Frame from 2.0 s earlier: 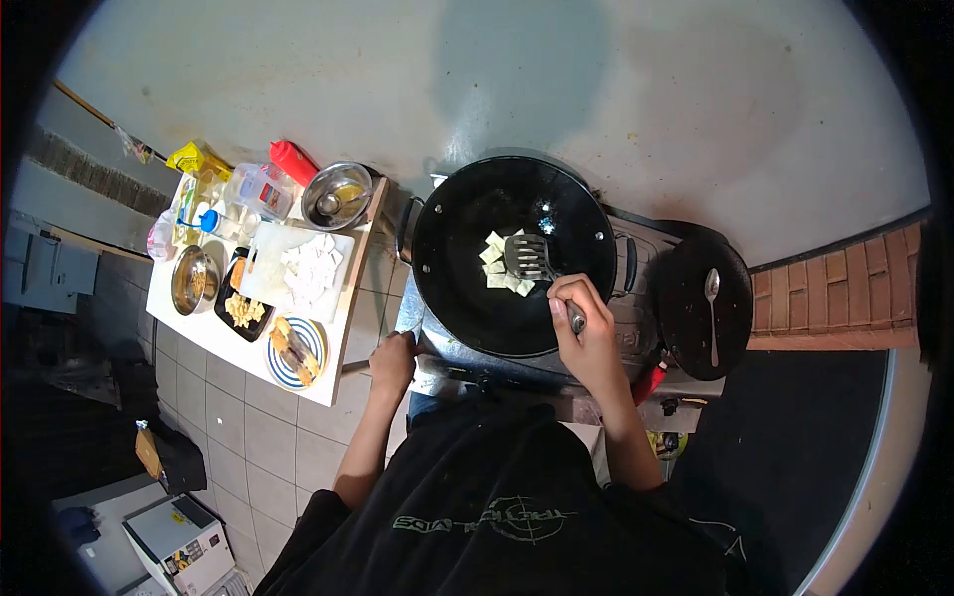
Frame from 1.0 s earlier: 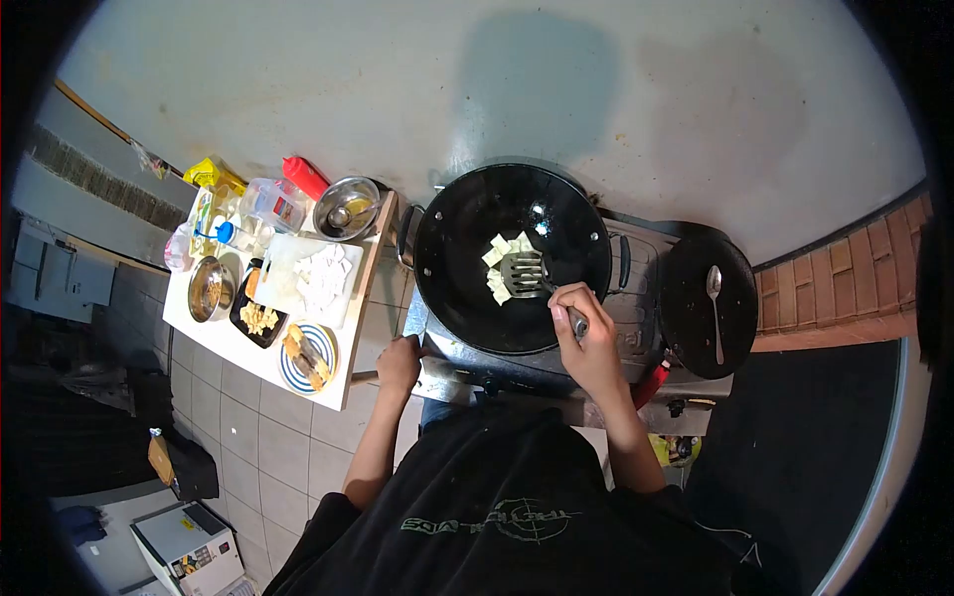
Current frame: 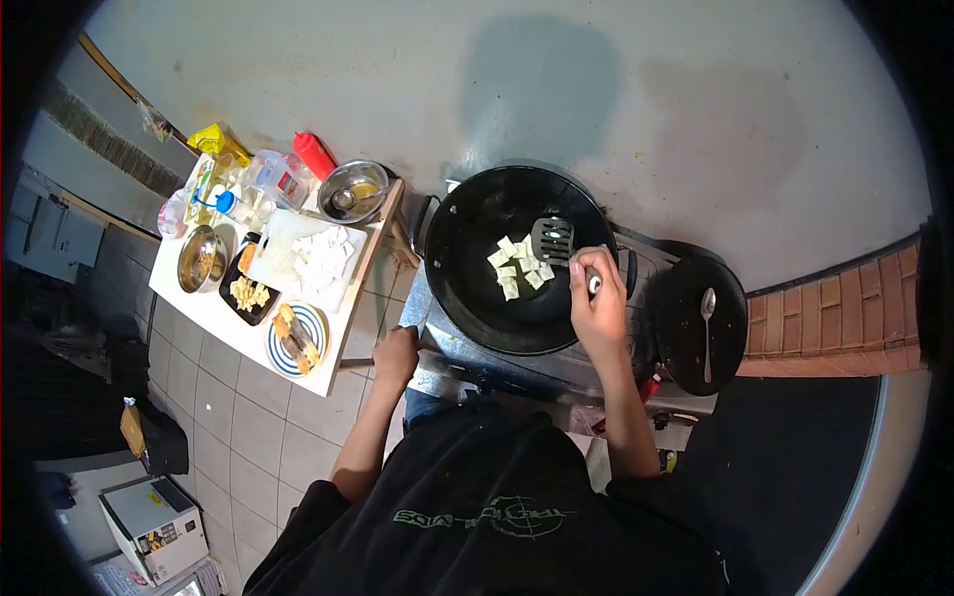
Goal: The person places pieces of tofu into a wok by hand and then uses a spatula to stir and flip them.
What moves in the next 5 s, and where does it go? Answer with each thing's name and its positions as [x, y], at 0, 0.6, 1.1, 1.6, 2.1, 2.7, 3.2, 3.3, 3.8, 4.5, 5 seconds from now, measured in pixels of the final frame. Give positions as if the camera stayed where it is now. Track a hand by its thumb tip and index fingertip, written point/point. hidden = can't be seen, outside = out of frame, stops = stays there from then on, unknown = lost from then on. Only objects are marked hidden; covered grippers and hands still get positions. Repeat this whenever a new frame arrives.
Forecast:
black slotted spatula: [566, 255] [543, 254] [577, 263] [558, 282] [550, 271] [534, 274] [536, 270] [533, 270] [533, 267] [533, 271] [546, 269]
right hand: [574, 262]/[578, 264] [557, 257]/[560, 261] [579, 275]/[587, 276] [560, 297]/[570, 295] [555, 282]/[562, 281] [544, 292]/[552, 291] [536, 292]/[545, 288] [533, 293]/[541, 287] [533, 289]/[543, 285] [532, 293]/[542, 288] [543, 295]/[552, 293]

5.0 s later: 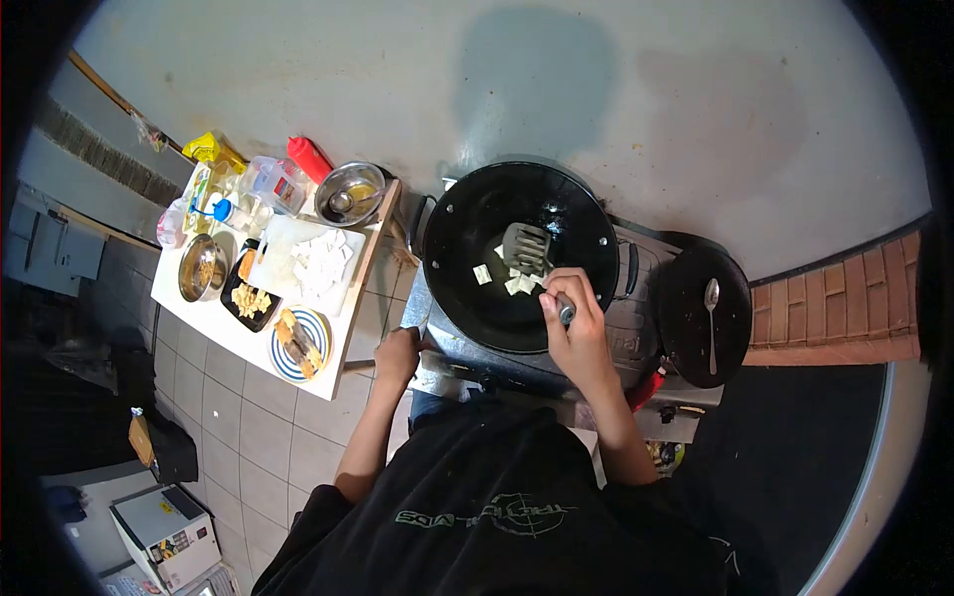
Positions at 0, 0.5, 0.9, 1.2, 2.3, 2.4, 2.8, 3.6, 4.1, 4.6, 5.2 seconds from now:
black slotted spatula: [544, 267] [526, 281] [573, 246] [567, 254] [557, 251] [561, 250] [570, 257] [549, 273] [541, 263] [547, 251] [563, 262]
pile of pale tofu cubes: [519, 271] [538, 261] [523, 262] [523, 262] [514, 268] [515, 267] [516, 266] [506, 270] [513, 270] [511, 265] [495, 253]
right hand: [542, 293]/[551, 290] [521, 311]/[531, 306] [579, 259]/[584, 258] [575, 265]/[580, 264] [564, 264]/[567, 265] [568, 264]/[572, 263] [575, 276]/[582, 274] [552, 290]/[560, 287] [543, 283]/[549, 279] [552, 271]/[555, 268] [567, 280]/[578, 274]

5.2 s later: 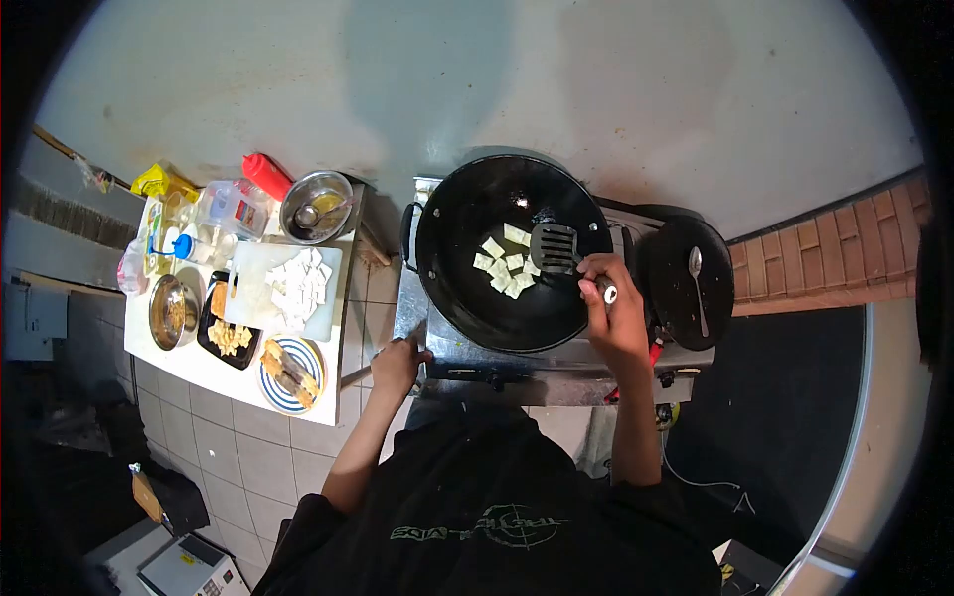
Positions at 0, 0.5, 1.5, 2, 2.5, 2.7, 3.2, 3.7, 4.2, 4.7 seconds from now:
black slotted spatula: [575, 262] [585, 283] [602, 256] [584, 269] [575, 269] [581, 259] [588, 263] [589, 258] stops
pile of pale tofu cubes: [507, 262] [523, 269] [546, 267] [531, 266] [521, 270] [519, 269] [522, 272] stops
left hand: [431, 353]/[410, 351] [429, 351]/[408, 349] [460, 388]/[430, 355] stops
right hand: [582, 280]/[592, 273] [586, 302]/[597, 298] [599, 271]/[611, 266] [578, 284]/[587, 283] [572, 277]/[579, 281] [579, 280]/[584, 283] [585, 290]/[595, 293] [584, 223]/[606, 234] [582, 207]/[605, 222] [591, 236]/[609, 234]

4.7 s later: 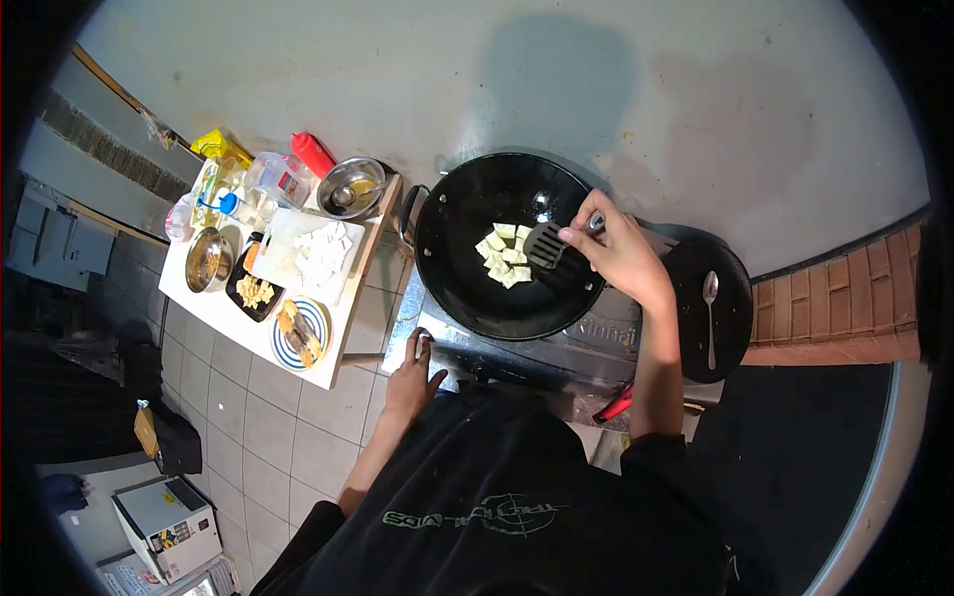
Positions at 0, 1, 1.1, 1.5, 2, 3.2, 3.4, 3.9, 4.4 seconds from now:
black slotted spatula: [563, 240] [561, 251] [560, 255] [557, 259] [563, 262] [559, 260] [555, 255] [558, 246] [560, 245]
right hand: [565, 222]/[588, 224] [558, 217]/[573, 211] [558, 222]/[574, 216] [556, 229]/[571, 224] [566, 230]/[581, 228] [560, 224]/[573, 224] [561, 217]/[572, 218] stops

